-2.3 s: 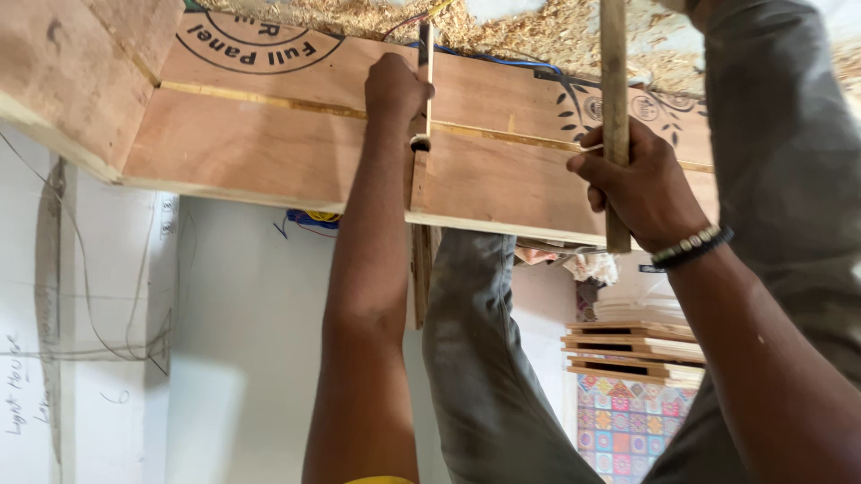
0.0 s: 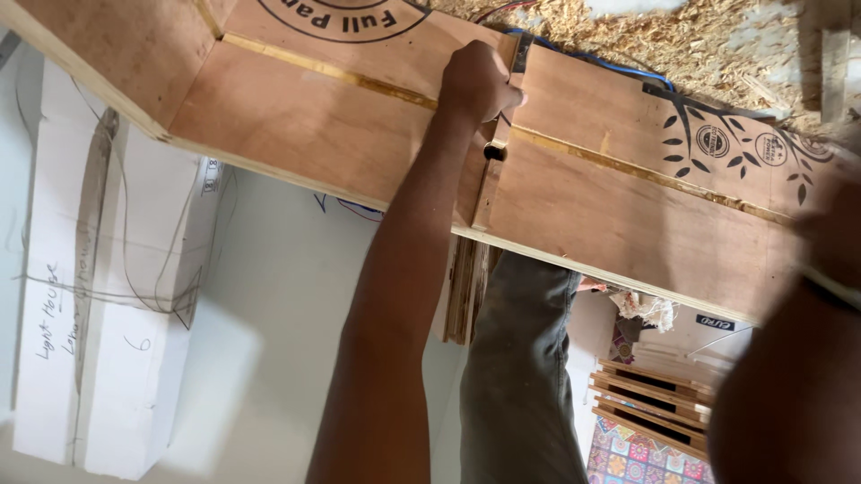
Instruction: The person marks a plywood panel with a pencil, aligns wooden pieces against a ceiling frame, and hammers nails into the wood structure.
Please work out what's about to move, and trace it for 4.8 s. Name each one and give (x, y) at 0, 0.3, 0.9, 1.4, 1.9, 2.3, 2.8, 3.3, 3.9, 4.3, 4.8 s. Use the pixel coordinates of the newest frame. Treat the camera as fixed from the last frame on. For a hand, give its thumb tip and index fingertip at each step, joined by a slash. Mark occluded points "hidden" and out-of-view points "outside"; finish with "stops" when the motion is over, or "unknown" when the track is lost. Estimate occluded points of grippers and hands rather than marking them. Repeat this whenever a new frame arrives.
short plywood strip: (511, 91) (510, 90) (507, 87) (511, 86) (531, 83) (556, 81) (565, 96) (574, 100) (596, 100) hidden hidden
black pencil: hidden (600, 120) (564, 112) (567, 114) (565, 77) (551, 73) (551, 68) (549, 63) (571, 48) (600, 43) (565, 41)
left hand: (523, 98)/(503, 81) (522, 99)/(497, 88) (519, 99)/(498, 90) (524, 99)/(502, 90) (523, 71)/(514, 77) (548, 49)/(533, 44) (553, 39)/(548, 37) (559, 24)/(554, 28) (580, 7)/(575, 9) (589, 4)/(585, 3) (600, 3)/outside

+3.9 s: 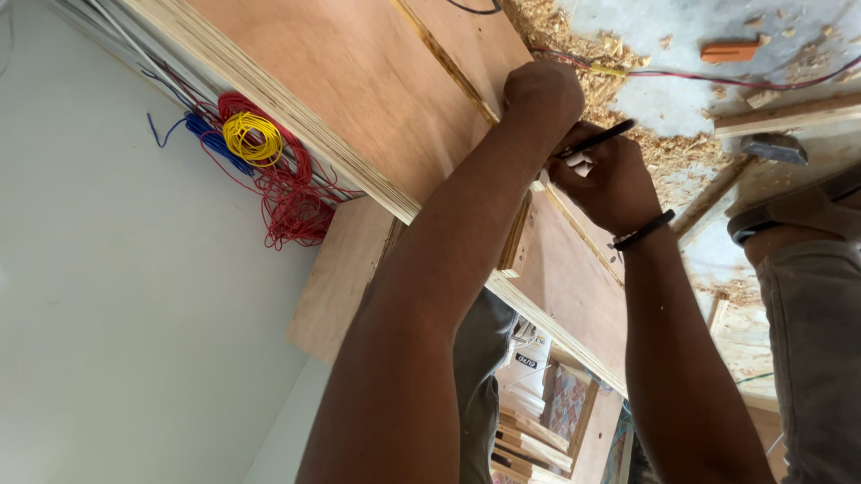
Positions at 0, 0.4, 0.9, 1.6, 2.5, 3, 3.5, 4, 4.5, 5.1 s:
short plywood strip: (541, 175) hidden hidden hidden outside hidden hidden hidden hidden hidden
black pencil: (595, 140) (618, 150) (599, 133) (600, 140) outside hidden hidden hidden hidden hidden
left hand: (566, 94)/(555, 91) (571, 96)/(562, 91) (577, 100)/(571, 93) (581, 98)/(572, 91) outside unknown
right hand: (558, 163)/(561, 156) (580, 155)/(575, 144) (548, 162)/(552, 143) (555, 158)/(558, 148) outside unknown

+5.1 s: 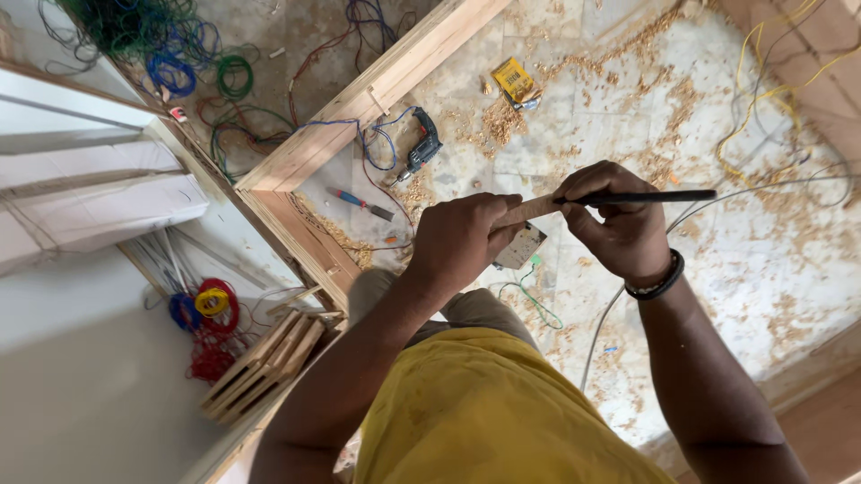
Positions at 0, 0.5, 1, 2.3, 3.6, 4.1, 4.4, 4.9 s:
short plywood strip: (509, 215) (476, 328) (535, 444) (754, 415) (742, 416) (738, 425) (748, 421) (755, 416)
black pencil: (635, 198) (552, 274) (618, 372) outside outside outside outside outside
left hand: (519, 229)/(518, 201) (485, 341)/(473, 316) (558, 451)/(532, 428) (768, 422)/(752, 396) (749, 419)/(737, 392) (744, 423)/(753, 403) (761, 430)/(747, 413) (779, 431)/(750, 400)
right hand: (561, 211)/(566, 201) (513, 304)/(504, 296) (581, 402)/(572, 394) (813, 392)/(818, 390) (817, 396)/(815, 395) (816, 415)/(830, 417) (838, 405)/(842, 398) (837, 376)/(834, 360)

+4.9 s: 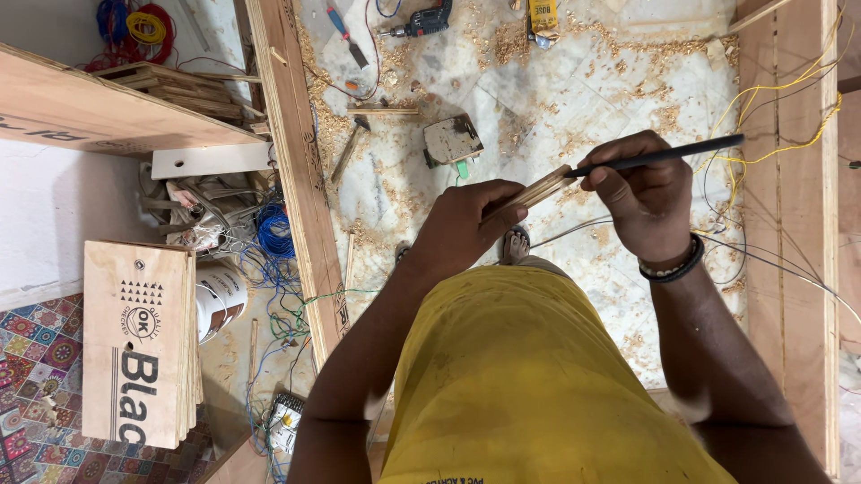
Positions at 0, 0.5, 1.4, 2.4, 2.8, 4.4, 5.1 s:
short plywood strip: (517, 202) (509, 209) (506, 198) (524, 186) (523, 188) (504, 127) (425, 113)
black pencil: (655, 156) (690, 155) (615, 195) (686, 158) (651, 163) (610, 86) hidden
left hand: (525, 212)/(523, 195) (517, 222)/(513, 195) (509, 206)/(510, 184) (505, 207)/(502, 194) (506, 209)/(502, 186) (483, 151)/(475, 134) (420, 121)/(419, 106)
right hand: (596, 171)/(602, 160) (631, 166)/(629, 157) (567, 195)/(579, 160) (632, 152)/(628, 148) (595, 178)/(598, 167) (575, 104)/(569, 101) unknown

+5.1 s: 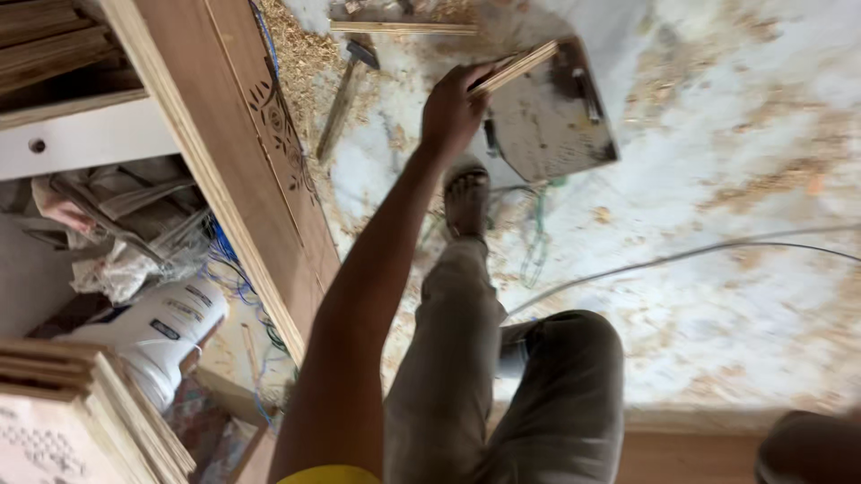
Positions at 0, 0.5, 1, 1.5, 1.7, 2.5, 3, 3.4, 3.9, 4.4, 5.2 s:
short plywood strip: (509, 71) (551, 54) (551, 53) (552, 57) (554, 56) (559, 68) stops
left hand: (495, 88)/(496, 52) (563, 42)/(561, 28) (549, 50)/(547, 40) (547, 56)/(547, 50) (553, 57)/(554, 48) (572, 72)/(567, 58) (565, 71)/(561, 58) (563, 69)/(559, 60) (564, 80)/(559, 62) stops

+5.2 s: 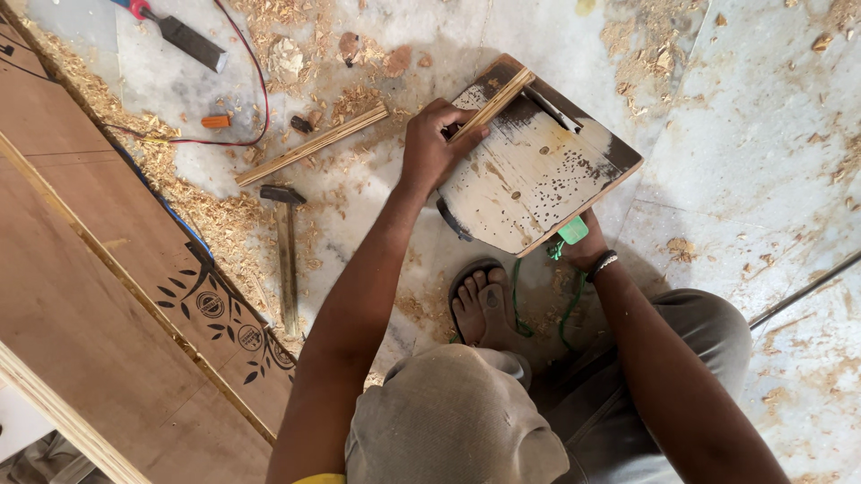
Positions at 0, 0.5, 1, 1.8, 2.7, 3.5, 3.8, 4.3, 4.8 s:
short plywood strip: (492, 105) (494, 105) (494, 104) (464, 99) (483, 96) (472, 97) stops
green power saw with flat base board: (535, 159) (536, 159) (540, 158) (483, 176) (511, 164) (508, 161) stops
left hand: (507, 118)/(494, 97) (507, 116)/(492, 100) (505, 115)/(490, 103) (457, 110)/(462, 87) (484, 112)/(473, 96) (478, 110)/(465, 93) (476, 110)/(462, 92) (477, 110)/(466, 92) (474, 114)/(461, 98)
right hand: (523, 219)/(541, 168) (528, 219)/(540, 165) (531, 224)/(541, 176) (512, 246)/(517, 180) (518, 235)/(552, 151) (507, 227)/(537, 150) stops

